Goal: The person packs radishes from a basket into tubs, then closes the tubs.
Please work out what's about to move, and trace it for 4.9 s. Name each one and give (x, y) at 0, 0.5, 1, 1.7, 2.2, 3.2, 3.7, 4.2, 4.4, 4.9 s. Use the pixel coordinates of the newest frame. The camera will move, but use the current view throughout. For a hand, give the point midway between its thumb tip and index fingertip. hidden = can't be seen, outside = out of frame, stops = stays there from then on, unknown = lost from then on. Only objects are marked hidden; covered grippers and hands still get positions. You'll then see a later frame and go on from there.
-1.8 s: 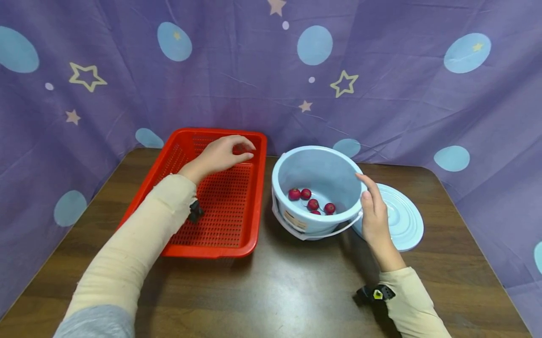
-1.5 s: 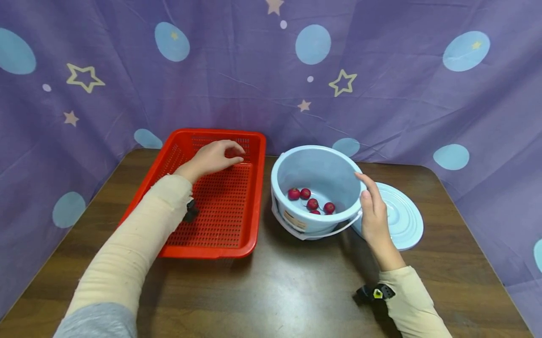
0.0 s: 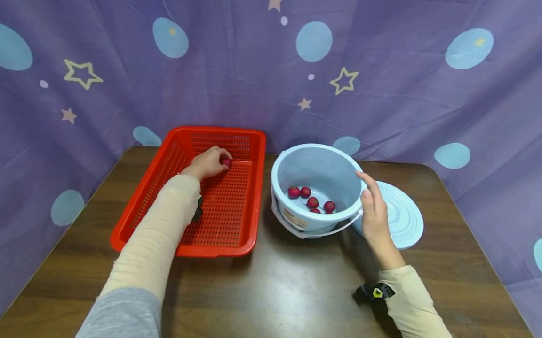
red radish: (227, 162) (227, 160) (229, 151) (242, 145) (251, 148) (281, 159) (292, 173) (291, 178) (302, 201) (302, 201)
left hand: (223, 163) (223, 162) (227, 154) (239, 148) (248, 150) (278, 162) (290, 176) (290, 180) (289, 176) (271, 162)

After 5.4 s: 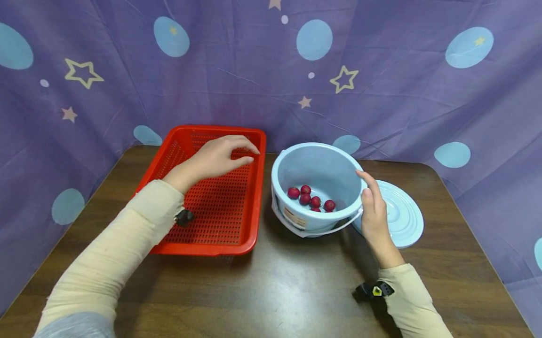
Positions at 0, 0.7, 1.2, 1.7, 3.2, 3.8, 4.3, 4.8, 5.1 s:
red radish: hidden hidden hidden hidden (208, 158) (209, 157) (215, 155) (224, 154) (227, 153)
left hand: (249, 157) (230, 155) (219, 151) (210, 155) (204, 160) (206, 159) (211, 156) (219, 156) (222, 155)

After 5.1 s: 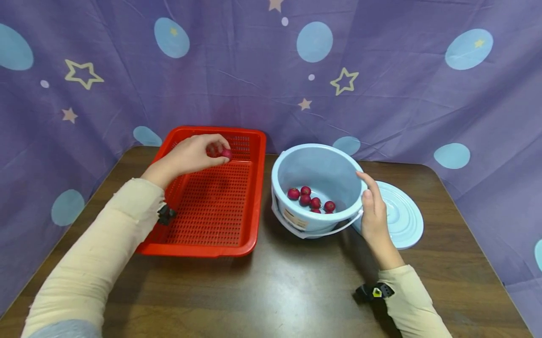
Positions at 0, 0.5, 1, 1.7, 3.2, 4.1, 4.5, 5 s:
red radish: (227, 154) (239, 157) (252, 157) (283, 162) hidden hidden hidden hidden
left hand: (222, 157) (233, 160) (247, 159) (278, 163) (298, 177) (330, 199) (354, 227) (371, 260)
right hand: (356, 181) (356, 180) (355, 180) (355, 179) (360, 178) (395, 185) (397, 199) (405, 207)

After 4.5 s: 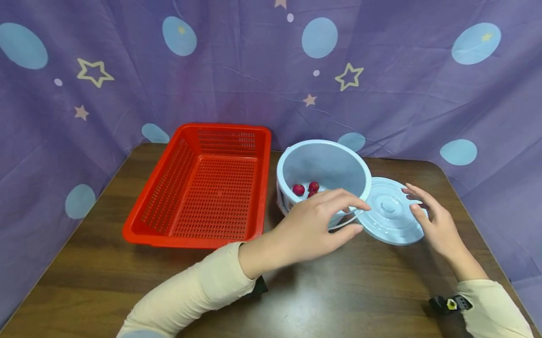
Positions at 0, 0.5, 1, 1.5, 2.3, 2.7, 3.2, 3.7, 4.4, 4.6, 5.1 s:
light blue round lid: (390, 209) (390, 209) (390, 209) (390, 209) (398, 207) (406, 210) (431, 206) (453, 202) (438, 186) (426, 180) (381, 164)
left hand: (359, 219) (376, 252) (378, 237) (368, 217) (363, 213) (368, 216) (387, 214) (407, 211) (394, 199) (379, 192) (331, 173)
right hand: (402, 194) (410, 202) (419, 206) (415, 205) (423, 203) (434, 206) (469, 203) (494, 198) (482, 187) (471, 182) (430, 171)

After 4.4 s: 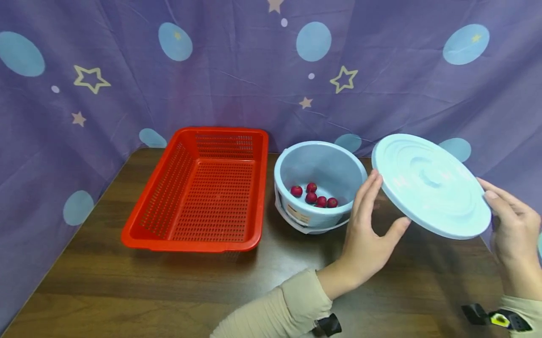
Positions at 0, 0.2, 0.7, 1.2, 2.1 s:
light blue round lid: (431, 185) (419, 178) (375, 164) (337, 163) (323, 173)
left hand: (389, 198) (375, 191) (328, 174) (291, 175) (278, 184)
right hand: (475, 184) (465, 180) (425, 170) (384, 166) (365, 173)

